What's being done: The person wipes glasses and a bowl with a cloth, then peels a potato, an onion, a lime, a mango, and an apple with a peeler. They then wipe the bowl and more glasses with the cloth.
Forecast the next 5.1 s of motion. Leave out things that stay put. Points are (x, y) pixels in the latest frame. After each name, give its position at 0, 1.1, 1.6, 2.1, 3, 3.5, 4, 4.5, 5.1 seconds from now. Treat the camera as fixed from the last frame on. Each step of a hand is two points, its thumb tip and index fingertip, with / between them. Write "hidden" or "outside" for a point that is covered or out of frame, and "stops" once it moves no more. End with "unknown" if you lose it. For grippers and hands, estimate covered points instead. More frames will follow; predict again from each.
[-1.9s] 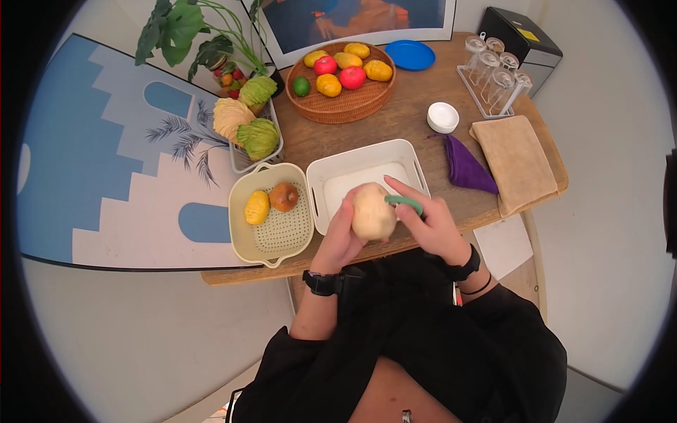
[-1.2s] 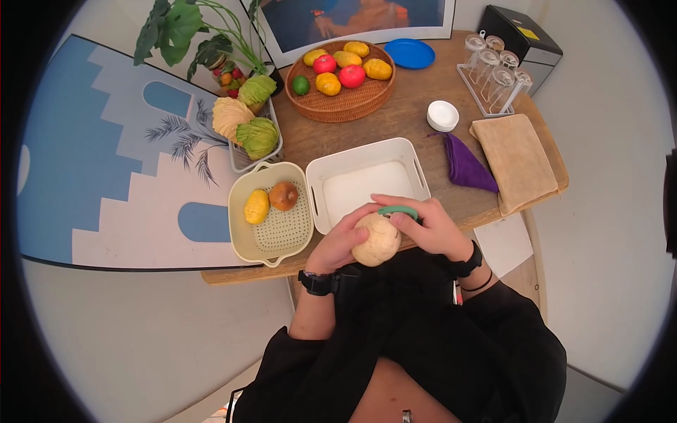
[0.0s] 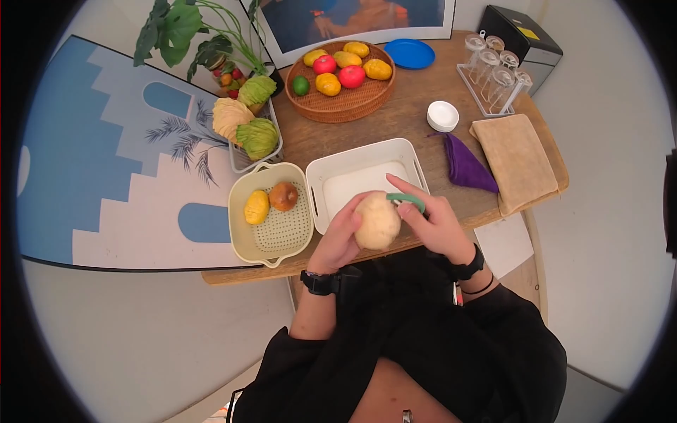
pale white onion: (377, 221) (373, 204) (376, 231) (374, 201) (371, 201) (369, 209) (368, 218) (370, 198) (372, 224)
green peeler: (406, 200) (387, 229) (404, 199) (389, 223) (392, 220) (407, 193) (398, 207) (388, 224) (404, 198)
left hand: (353, 212)/(378, 195) (342, 196)/(367, 184) (350, 210)/(380, 198) (343, 190)/(370, 180) (338, 194)/(368, 182) (343, 198)/(370, 185) (342, 200)/(366, 189) (340, 192)/(365, 182) (349, 205)/(381, 197)
right hand: (394, 213)/(386, 185) (384, 230)/(384, 180) (397, 210)/(385, 182) (387, 226)/(389, 177) (388, 227)/(389, 176) (396, 208)/(385, 184) (392, 218)/(385, 177) (390, 225)/(388, 178) (395, 213)/(381, 189)

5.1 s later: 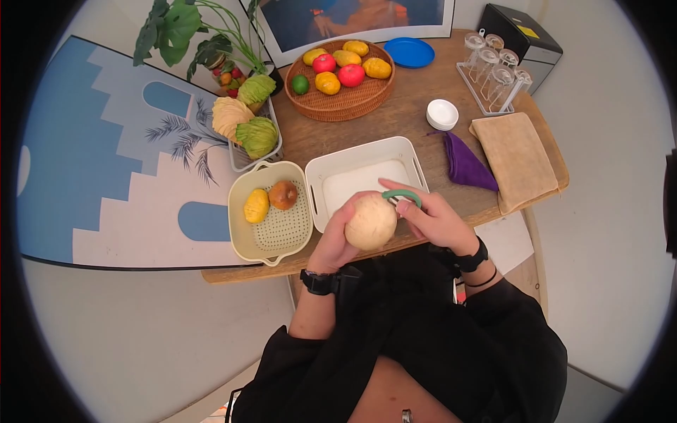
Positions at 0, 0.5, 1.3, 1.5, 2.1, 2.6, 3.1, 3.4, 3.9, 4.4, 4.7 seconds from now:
pale white onion: (371, 222) (368, 209) (368, 201) (369, 211) (366, 194) (376, 233) (373, 201) (372, 229) (372, 199) (367, 217) (369, 197)
green peeler: (403, 196) (394, 208) (390, 220) (397, 212) (383, 227) (403, 197) (392, 217) (402, 197) (391, 218) (401, 194) (387, 223)
left hand: (348, 203)/(380, 195) (341, 193)/(372, 186) (340, 192)/(367, 181) (343, 198)/(371, 185) (339, 186)/(371, 176) (349, 204)/(387, 200) (340, 192)/(372, 182) (348, 203)/(380, 198) (344, 190)/(373, 182) (341, 196)/(376, 190) (333, 189)/(372, 178)
right hand: (394, 211)/(380, 187) (390, 216)/(388, 169) (387, 227)/(386, 175) (389, 220)/(384, 174) (383, 229)/(382, 179) (397, 208)/(384, 178) (389, 220)/(386, 171) (396, 210)/(377, 190) (389, 221)/(388, 172) (393, 210)/(381, 182) (385, 224)/(385, 176)

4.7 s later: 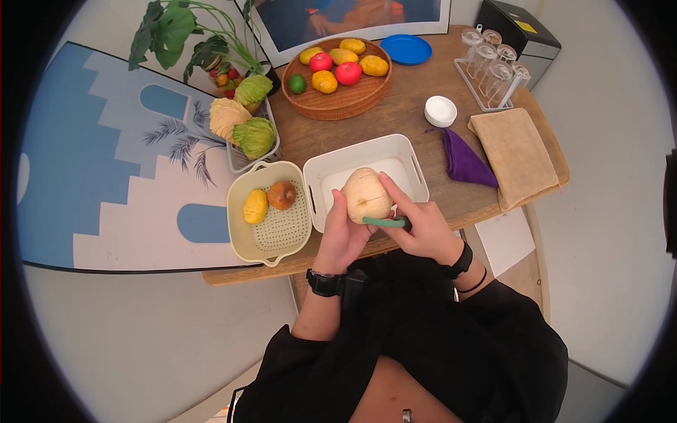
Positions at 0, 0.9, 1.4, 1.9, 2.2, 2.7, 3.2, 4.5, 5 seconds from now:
pale white onion: (367, 196) (365, 199) (361, 192) (363, 193) (369, 195) (373, 223) (370, 194) (374, 196) (376, 197)
green peeler: (385, 222) (392, 215) (403, 205) (391, 219) (390, 223) (406, 199) (387, 224) (394, 218) (408, 201)
left hand: (330, 188)/(369, 177) (330, 183)/(373, 177) (321, 186)/(364, 173) (325, 187)/(369, 175) (333, 187)/(374, 177) (348, 199)/(380, 193) (333, 188)/(373, 176) (342, 189)/(374, 178) (355, 193)/(376, 177)
right hand: (383, 224)/(382, 175) (382, 219)/(385, 172) (388, 213)/(391, 169) (376, 225)/(384, 171) (377, 223)/(385, 169) (391, 215)/(378, 174) (376, 226)/(389, 168) (382, 220)/(391, 165) (393, 209)/(393, 163)

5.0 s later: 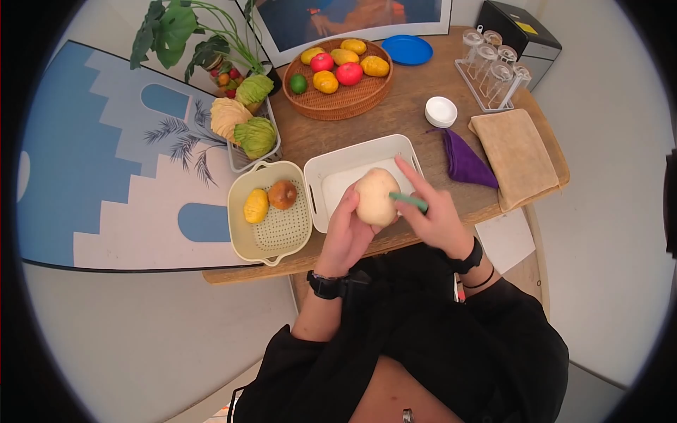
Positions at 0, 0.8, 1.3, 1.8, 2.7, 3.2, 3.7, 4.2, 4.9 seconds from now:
pale white onion: (377, 197) (378, 213) (376, 210) (373, 197) (371, 195) (378, 231) (371, 196) (380, 197) (269, 223)
green peeler: (408, 201) (413, 191) (403, 208) (392, 225) (386, 227) (404, 190) (426, 187) (428, 191) (418, 185)
left hand: (356, 192)/(377, 177) (362, 204)/(383, 185) (350, 191)/(375, 181) (346, 187)/(380, 179) (341, 186)/(376, 177) (361, 214)/(383, 197) (376, 207)/(370, 175) (376, 213)/(375, 181) (287, 233)/(266, 207)
right hand: (394, 208)/(394, 163) (400, 202)/(391, 164) (392, 215)/(392, 165) (388, 222)/(387, 176) (383, 228)/(383, 177) (393, 204)/(383, 175) (415, 192)/(413, 165) (418, 197)/(415, 173) (412, 189)/(409, 167)

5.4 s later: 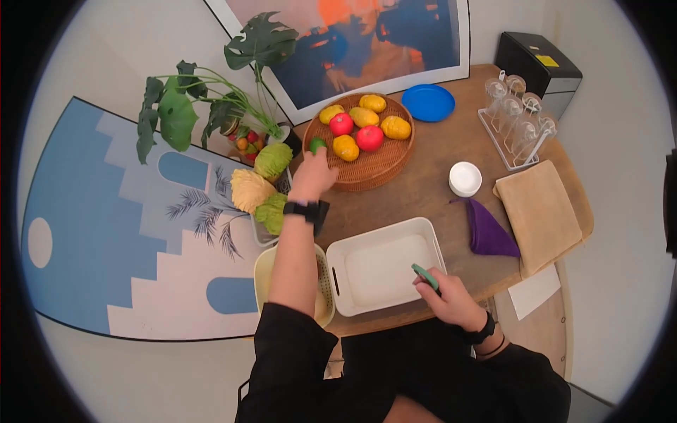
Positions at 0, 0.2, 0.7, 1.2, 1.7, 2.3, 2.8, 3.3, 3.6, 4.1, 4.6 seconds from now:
green peeler: (425, 277) (442, 275) (454, 263) (427, 242) (432, 266) (406, 274) (395, 270) (398, 274) (399, 269) (394, 275) (395, 275)
green lime: (317, 145) (324, 146) (345, 188) (378, 253) (389, 265) (390, 268) (378, 265) stops
left hand: (335, 173)/(320, 153) (326, 154)/(316, 134) (334, 150)/(324, 138) (384, 261)/(376, 234) (382, 282)/(379, 263) (391, 288)/(380, 263) (384, 276)/(373, 261) (372, 269)/(378, 263) (372, 271)/(374, 260) (364, 266)/(372, 253) (362, 264)/(377, 264)
right hand: (419, 287)/(419, 283) (434, 284)/(428, 270) (453, 267)/(452, 240) (422, 253)/(416, 237) (423, 274)/(417, 262) (399, 272)/(393, 261) (386, 265)/(380, 254) (389, 264)/(377, 261) (392, 260)/(379, 262) (384, 269)/(374, 256) (384, 269)/(374, 255)

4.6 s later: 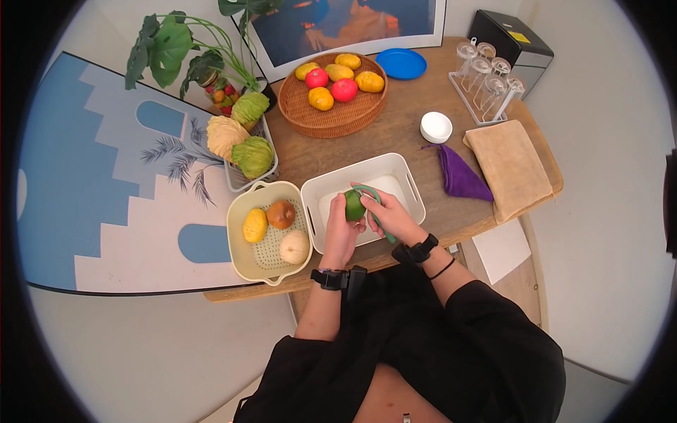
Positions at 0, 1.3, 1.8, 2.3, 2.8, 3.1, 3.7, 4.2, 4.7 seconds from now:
left hand: (340, 196)/(355, 198) (344, 194)/(354, 199) (345, 197)/(352, 197) (346, 198)/(352, 193) (348, 198)/(350, 192) (352, 201)/(345, 197) (348, 199)/(348, 189) (359, 205)/(346, 193) (354, 202)/(348, 191)

